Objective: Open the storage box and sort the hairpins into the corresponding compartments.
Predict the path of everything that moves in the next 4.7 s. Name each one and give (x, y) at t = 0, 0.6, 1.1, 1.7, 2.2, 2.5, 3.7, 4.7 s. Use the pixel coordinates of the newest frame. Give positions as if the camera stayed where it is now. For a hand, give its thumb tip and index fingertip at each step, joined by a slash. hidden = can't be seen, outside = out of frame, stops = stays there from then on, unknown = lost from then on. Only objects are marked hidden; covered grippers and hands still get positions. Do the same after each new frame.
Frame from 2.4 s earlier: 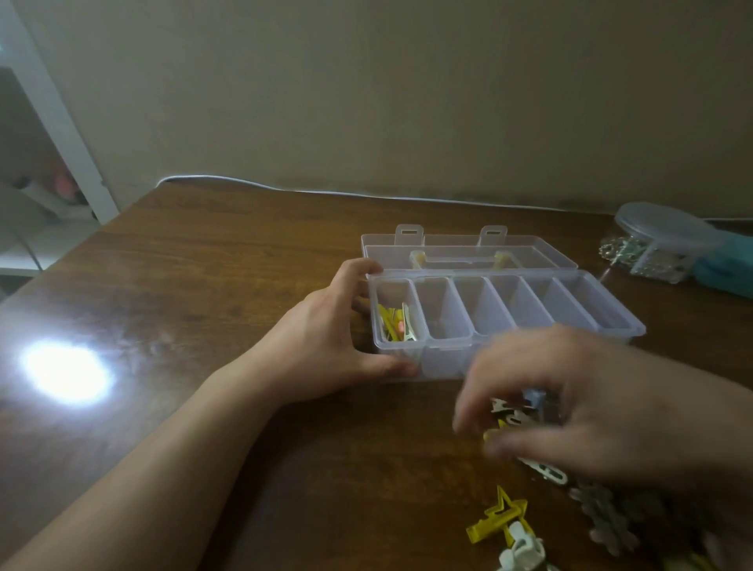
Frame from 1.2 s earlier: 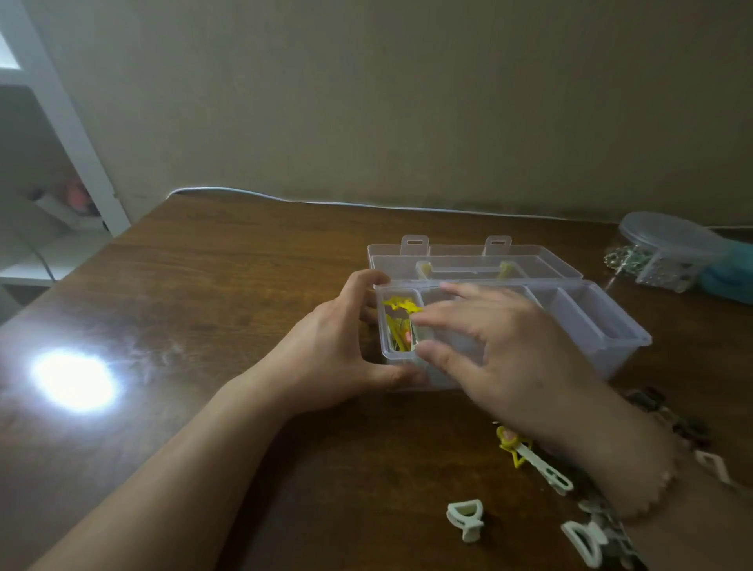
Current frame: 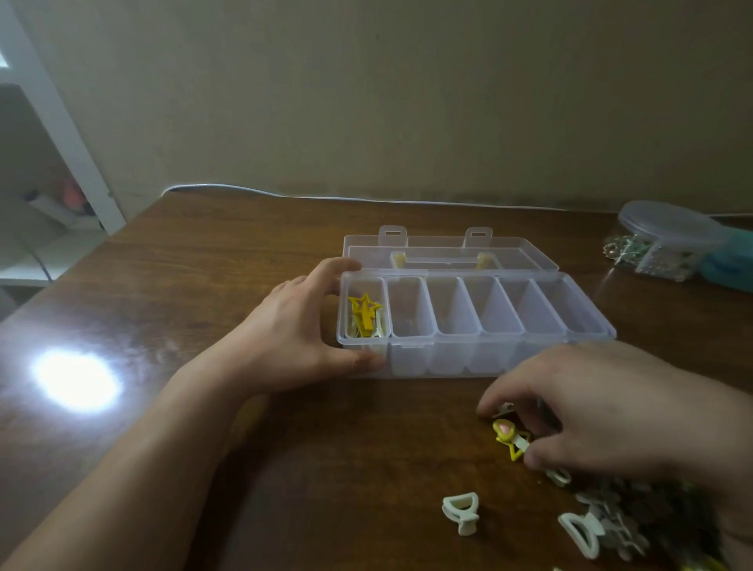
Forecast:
clear plastic compartment box: (468, 310) (469, 313) (479, 318) stops
yellow hair clip with pink ornament: (505, 431) (474, 332) (426, 340) (408, 335) (408, 335) (408, 335) (408, 335) hidden
white slotted hair clip: (557, 476) (557, 476) (557, 476) (496, 428) (457, 324) (424, 353) hidden hidden
yellow star snap clip: (515, 447) (515, 447) (515, 447) (515, 447) (515, 447) (515, 447) (453, 318) (412, 341)
blue oval snap clip: hidden (568, 450) (568, 450) (568, 450) (568, 450) (568, 450) (568, 450) (534, 456)
left hand: (387, 362)/(366, 263) (383, 354)/(376, 277) (391, 368)/(385, 282) (387, 359)/(379, 281) (385, 360)/(380, 282) (384, 359)/(380, 282) (379, 350)/(378, 273) (373, 353)/(378, 278)
right hand: (499, 464)/(446, 406) (471, 359)/(452, 314) (424, 318)/(410, 313) (471, 413)/(438, 387) (461, 333)/(463, 328) (444, 340)/(435, 339) (446, 338)/(447, 333) (510, 453)/(510, 442)

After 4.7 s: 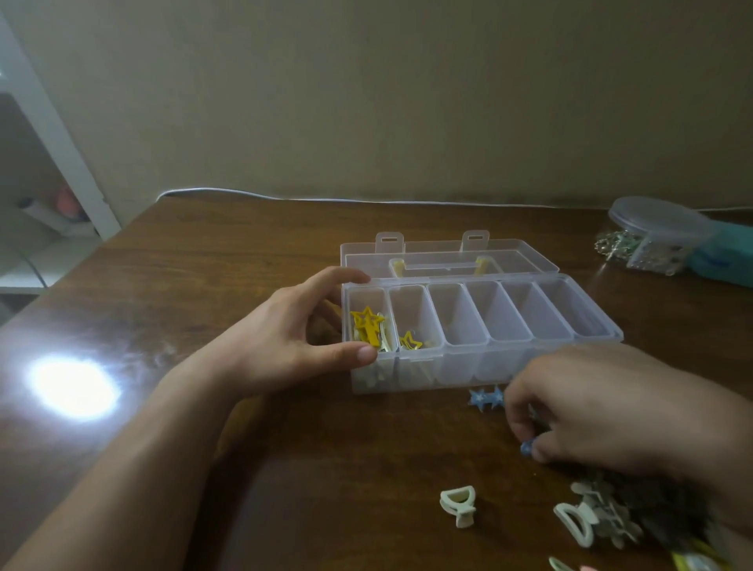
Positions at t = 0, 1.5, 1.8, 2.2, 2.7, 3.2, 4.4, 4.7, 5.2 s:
blue oval snap clip: (528, 449) (418, 334) stops
blue multi-star hair clip: (487, 398) (414, 303) hidden hidden hidden hidden hidden hidden hidden
thin cream hair clip: hidden hidden hidden hidden (420, 322) (405, 334) stops
right hand: (506, 447)/(505, 436) (417, 318)/(409, 290) (408, 355)/(401, 342) (402, 378)/(396, 343) (422, 316)/(423, 318) (508, 388)/(503, 387) (452, 336)/(435, 337) (534, 490)/(486, 447) (467, 440)/(436, 429)

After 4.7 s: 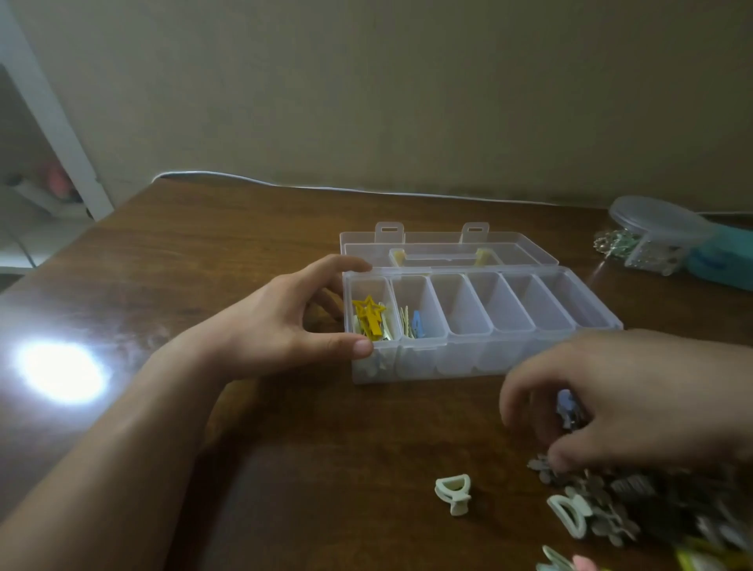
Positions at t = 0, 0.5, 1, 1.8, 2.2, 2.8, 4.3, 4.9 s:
clear plastic compartment box: (471, 306) (470, 314) (476, 318) (481, 316) (466, 304) (463, 298) (467, 304) (489, 311)
pink tulip hair clip: (579, 563) (579, 563) (579, 563) hidden hidden (367, 301) (407, 294) (407, 294)
wide blue snap clip: hidden outside outside hidden hidden (404, 348) (440, 321) (440, 321)
periwinkle decorated hair clip: (568, 406) (568, 406) (568, 406) (568, 406) (568, 406) hidden (554, 411) (438, 292)
cream half-round claw clip: (569, 513) (569, 513) (569, 513) (469, 522) (422, 487) (530, 470) stops
left hand: (367, 344)/(376, 263) (368, 345)/(376, 264) (371, 346)/(379, 266) (372, 348)/(378, 264) (368, 344)/(375, 262) (344, 278)/(359, 266) (385, 346)/(399, 267) (421, 370)/(423, 265)
right hand: (529, 478)/(483, 435) (463, 428)/(433, 416) outside (507, 516)/(471, 503) (454, 469)/(422, 497) (372, 303)/(354, 277) (525, 405)/(510, 383) (442, 299)/(437, 286)

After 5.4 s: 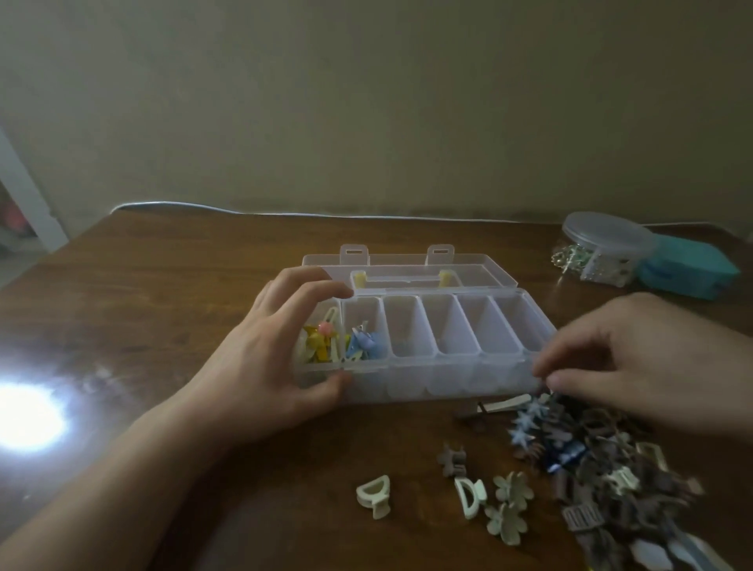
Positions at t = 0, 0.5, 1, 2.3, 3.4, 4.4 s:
clear plastic compartment box: (421, 327) (416, 316) (454, 331) (447, 329) (447, 331) (434, 327)
white wavy hair clip: (506, 404) (476, 411) (393, 315) hidden (384, 353) hidden
pale blue multi-star hair clip: (524, 427) hidden hidden (451, 420) (392, 316) (388, 348)
cream half-round claw clip: (471, 496) (471, 496) (471, 496) (471, 496) (471, 496) (452, 528)
left hand: (352, 388)/(361, 297) (350, 378)/(355, 293) (384, 407)/(388, 309) (424, 440)/(400, 444) (341, 319)/(351, 292) (461, 540)/(465, 517)
right hand: (530, 389)/(527, 395) (475, 389)/(464, 392) (388, 341)/(406, 344) (455, 428)/(456, 422) (398, 331)/(411, 336) (557, 423)/(517, 393)

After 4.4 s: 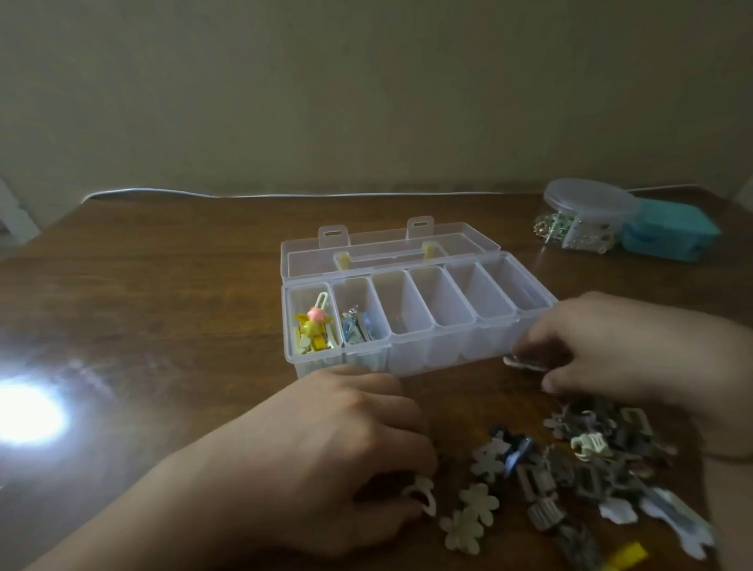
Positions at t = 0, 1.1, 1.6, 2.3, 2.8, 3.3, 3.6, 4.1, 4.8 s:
clear plastic compartment box: (409, 301) (408, 301) (413, 300) (397, 300) (397, 300) (397, 300) (397, 300) (397, 300) (387, 297)
white decorated hair clip: (524, 363) (345, 308) (345, 308) (345, 308) (345, 308) (345, 308) (345, 308) (345, 308) hidden
blue star and heart hair clip: (516, 454) (516, 454) (516, 454) (516, 454) (505, 446) (508, 447) (497, 424) (445, 446) (362, 332)
cream half-round claw clip: (420, 494) (351, 513) stops
cream flower claw clip: (478, 503) (478, 503) (478, 503) (478, 503) (456, 504) (429, 510) (412, 514) (383, 521) (383, 521)
gray-brown flower claw clip: (489, 458) (489, 458) (489, 458) (489, 458) (475, 448) (479, 460) (445, 468) (387, 481) (384, 472)
left hand: (429, 505)/(435, 483) (365, 356)/(365, 299) (384, 363)/(376, 265) (338, 354)/(346, 287) (476, 558)/(498, 478) (452, 499)/(476, 420) outside/(551, 476) (412, 421)/(396, 424) (285, 274)/(294, 259)
right hand: (531, 389)/(493, 362) (468, 248)/(449, 247) (559, 206)/(551, 220) (556, 227)/(552, 239) (549, 232)/(542, 238) (550, 233)/(543, 239) (541, 241)/(535, 246) (441, 440)/(394, 403) (377, 341)/(370, 327)

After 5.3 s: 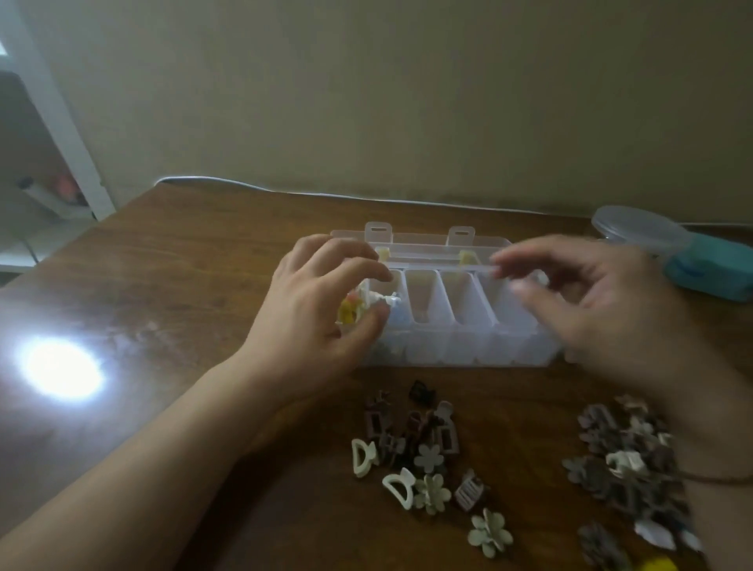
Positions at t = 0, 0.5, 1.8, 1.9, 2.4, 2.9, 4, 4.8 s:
clear plastic compartment box: (435, 300) (435, 300) (435, 300) (435, 300) (446, 305) (452, 309) stops
long yellow star hair clip: hidden (658, 567) (492, 463) (502, 452) (447, 335) (401, 305) stops
white bone-shaped hair clip: (723, 543) (723, 543) (723, 543) (723, 543) hidden hidden (585, 480) (449, 293)
yellow moon hair clip: hidden hidden (486, 481) (465, 452) stops
left hand: (386, 299)/(389, 281) outside/(679, 568) (386, 302)/(404, 305) (347, 272)/(360, 251) (328, 285)/(340, 263) (366, 301)/(348, 261) (386, 286)/(366, 236) (373, 295)/(381, 245)
right hand: (507, 283)/(483, 265) (610, 251)/(602, 250) (502, 461)/(475, 443) (507, 452)/(480, 433) (459, 352)/(467, 344) (473, 276)/(460, 277) (588, 496)/(561, 468) (438, 292)/(437, 269)

